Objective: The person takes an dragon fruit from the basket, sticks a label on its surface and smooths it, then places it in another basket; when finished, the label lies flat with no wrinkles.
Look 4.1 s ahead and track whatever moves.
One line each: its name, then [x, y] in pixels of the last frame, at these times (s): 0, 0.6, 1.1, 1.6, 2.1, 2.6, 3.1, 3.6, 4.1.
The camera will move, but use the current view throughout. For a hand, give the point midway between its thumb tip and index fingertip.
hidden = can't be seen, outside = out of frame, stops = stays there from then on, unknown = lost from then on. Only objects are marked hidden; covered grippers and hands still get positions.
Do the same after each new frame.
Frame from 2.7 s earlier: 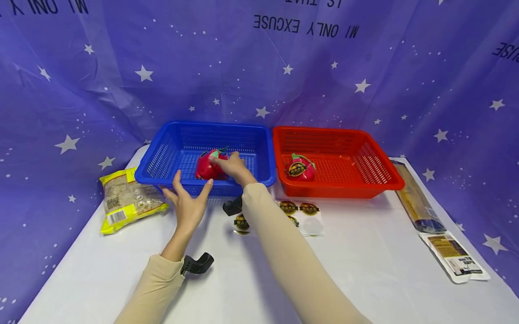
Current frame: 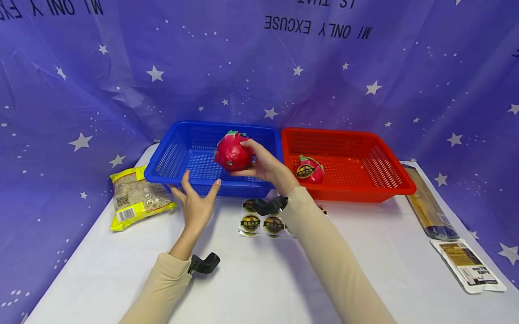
pink dragon fruit with green leaves: [234, 152] [264, 175] [285, 250] [281, 273] [278, 271] [273, 272] stops
right hand: [239, 145] [273, 172] [299, 244] [293, 269] [287, 265] [281, 264] [280, 264] [287, 259] [303, 240]

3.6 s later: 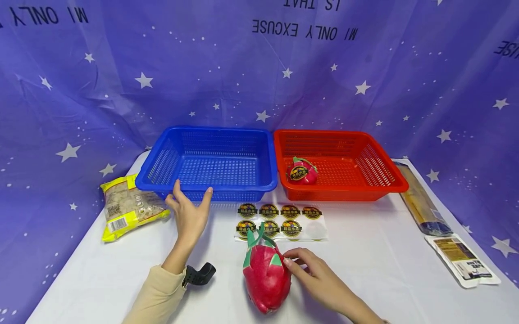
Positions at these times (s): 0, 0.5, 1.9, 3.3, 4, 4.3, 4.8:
left hand: [191, 184] [233, 205] [239, 220] stops
right hand: [283, 262] [298, 242] [307, 222] [299, 223] [294, 227] stops

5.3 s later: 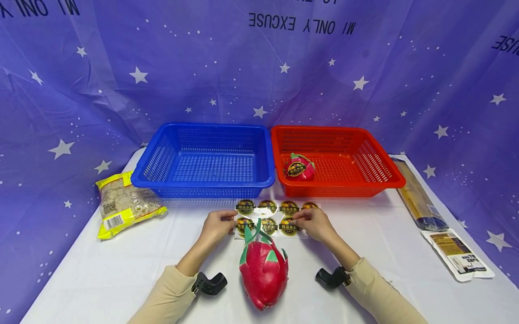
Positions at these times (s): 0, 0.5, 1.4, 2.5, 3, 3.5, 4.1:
round black and gold label: [289, 226] [289, 226] [290, 227] [291, 228] [296, 226] [299, 223] [301, 226]
right hand: [292, 222] [293, 221] [294, 222] [295, 224] [299, 225] [304, 222] [306, 223]

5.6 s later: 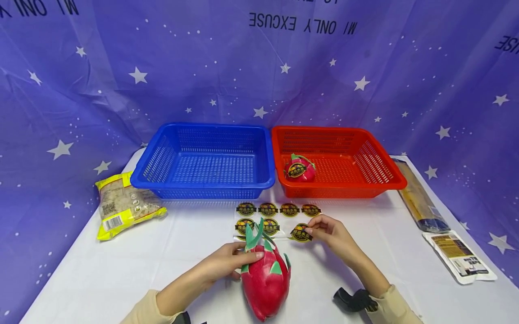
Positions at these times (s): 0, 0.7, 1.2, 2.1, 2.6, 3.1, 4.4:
pink dragon fruit with green leaves: [265, 278] [268, 282] [268, 281] [273, 247] [273, 245] [274, 245] [277, 243]
round black and gold label: [302, 233] [302, 233] [304, 233] [305, 237] [278, 260] [273, 261] [276, 258]
left hand: [255, 252] [261, 255] [261, 251] [268, 221] stops
right hand: [306, 231] [307, 231] [309, 230] [308, 232] [281, 254] [278, 254] [285, 241]

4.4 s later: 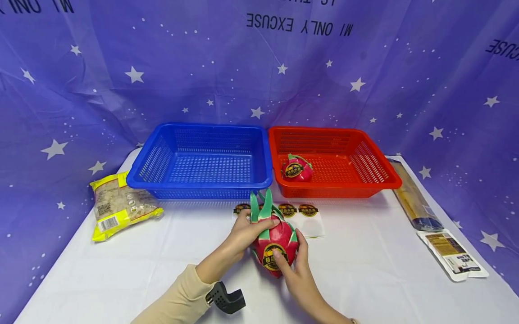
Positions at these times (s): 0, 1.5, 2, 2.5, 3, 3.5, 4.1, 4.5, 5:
right hand: [283, 240] [285, 236] [285, 236] [281, 240] [278, 242] [276, 241] [273, 244] [273, 245] [282, 230]

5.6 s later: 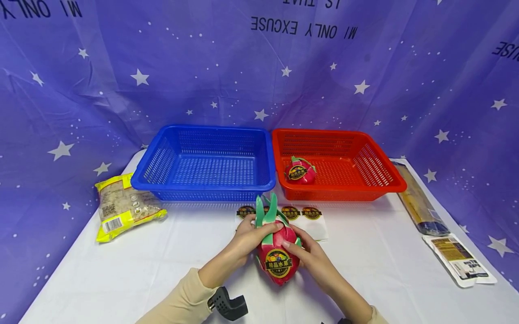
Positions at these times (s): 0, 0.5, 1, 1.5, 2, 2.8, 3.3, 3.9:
pink dragon fruit with green leaves: [278, 250] [280, 253] [292, 257] [325, 248] [345, 231] [344, 155] [339, 157] [333, 169]
round black and gold label: [278, 263] [278, 266] [293, 272] [327, 266] [346, 245] [345, 157] [339, 153] [331, 166]
left hand: [270, 222] [273, 225] [281, 224] [292, 190] [291, 174] stops
right hand: [284, 234] [286, 237] [300, 242] [338, 237] [362, 225] [357, 146] [349, 146] [336, 159]

